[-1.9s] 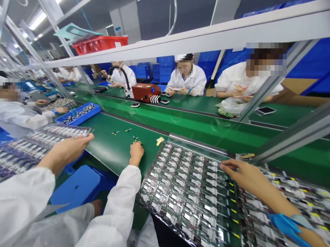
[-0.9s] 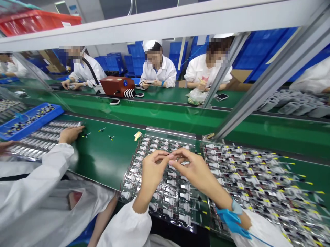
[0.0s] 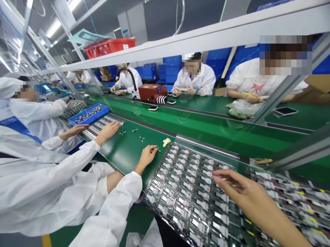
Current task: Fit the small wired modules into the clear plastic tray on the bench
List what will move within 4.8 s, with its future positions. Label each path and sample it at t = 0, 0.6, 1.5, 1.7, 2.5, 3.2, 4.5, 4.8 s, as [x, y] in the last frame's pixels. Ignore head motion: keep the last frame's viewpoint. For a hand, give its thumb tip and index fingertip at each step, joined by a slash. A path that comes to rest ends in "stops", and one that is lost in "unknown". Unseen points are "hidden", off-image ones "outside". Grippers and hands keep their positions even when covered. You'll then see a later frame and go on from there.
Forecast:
small black wired module with yellow tab: [142, 139] [159, 143] [255, 182] [250, 173] [240, 160] [237, 165] [232, 164] [232, 163]
left hand: [153, 148]/[155, 146] [161, 146]/[161, 144] [254, 187]/[246, 176] [232, 163]/[235, 164] [220, 166]/[230, 170] [229, 168]/[233, 165] stops
right hand: [215, 177]/[213, 176] [220, 176]/[216, 172] [254, 182]/[242, 183] [261, 178]/[248, 176] [241, 162]/[240, 163] [244, 169]/[239, 168] [238, 166]/[233, 165] [236, 165]/[232, 164]

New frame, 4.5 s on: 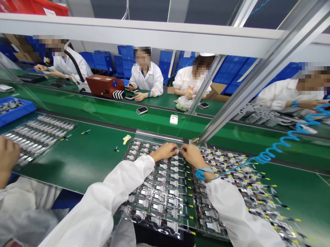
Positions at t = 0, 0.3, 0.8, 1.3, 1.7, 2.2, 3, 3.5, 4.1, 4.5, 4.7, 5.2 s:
small black wired module with yellow tab: [86, 132] [86, 132] [86, 132] [86, 132] [86, 132] [86, 132] [86, 132] [85, 136] [167, 159] [178, 154] [177, 151] [173, 148]
left hand: [177, 154]/[178, 150] [177, 154]/[179, 151] [178, 154]/[178, 151] [178, 153]/[179, 150] [177, 154]/[178, 153] [178, 154]/[177, 153] [153, 146]/[157, 145] [87, 137]/[86, 134] [166, 158]/[162, 158] [178, 155]/[175, 155] [170, 153]/[174, 151] [162, 150]/[168, 150]
right hand: [183, 150]/[180, 151] [182, 150]/[180, 150] [182, 150]/[179, 151] [182, 151]/[180, 151] [181, 151]/[179, 152] [181, 151]/[179, 152] [185, 151]/[184, 150] [185, 155]/[184, 155] [174, 158]/[171, 153] [178, 156]/[174, 153] [180, 155]/[177, 154] [181, 151]/[179, 150]

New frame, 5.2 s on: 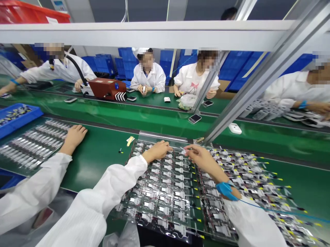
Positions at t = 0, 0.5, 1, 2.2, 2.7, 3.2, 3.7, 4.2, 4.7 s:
right hand: [186, 152]/[184, 151] [184, 152]/[182, 152] [180, 150]/[178, 150] [175, 150]/[172, 150] stops

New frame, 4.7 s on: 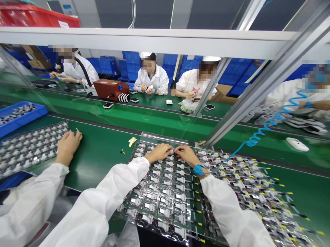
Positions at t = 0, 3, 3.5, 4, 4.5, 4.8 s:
small black wired module with yellow tab: [174, 150] [182, 153] stops
small black wired module with yellow tab: [78, 131] [93, 131] hidden [186, 143] [167, 142] [164, 145]
left hand: [171, 152]/[174, 151] [104, 131]/[100, 129] [169, 157]/[164, 152] [166, 153]/[170, 157] [167, 156]/[173, 158] [167, 156]/[173, 158]
right hand: [175, 151]/[174, 152] [207, 162]/[202, 161] [180, 170]/[175, 161] [189, 163]/[186, 162] [186, 161]/[187, 154] [185, 163]/[184, 162]

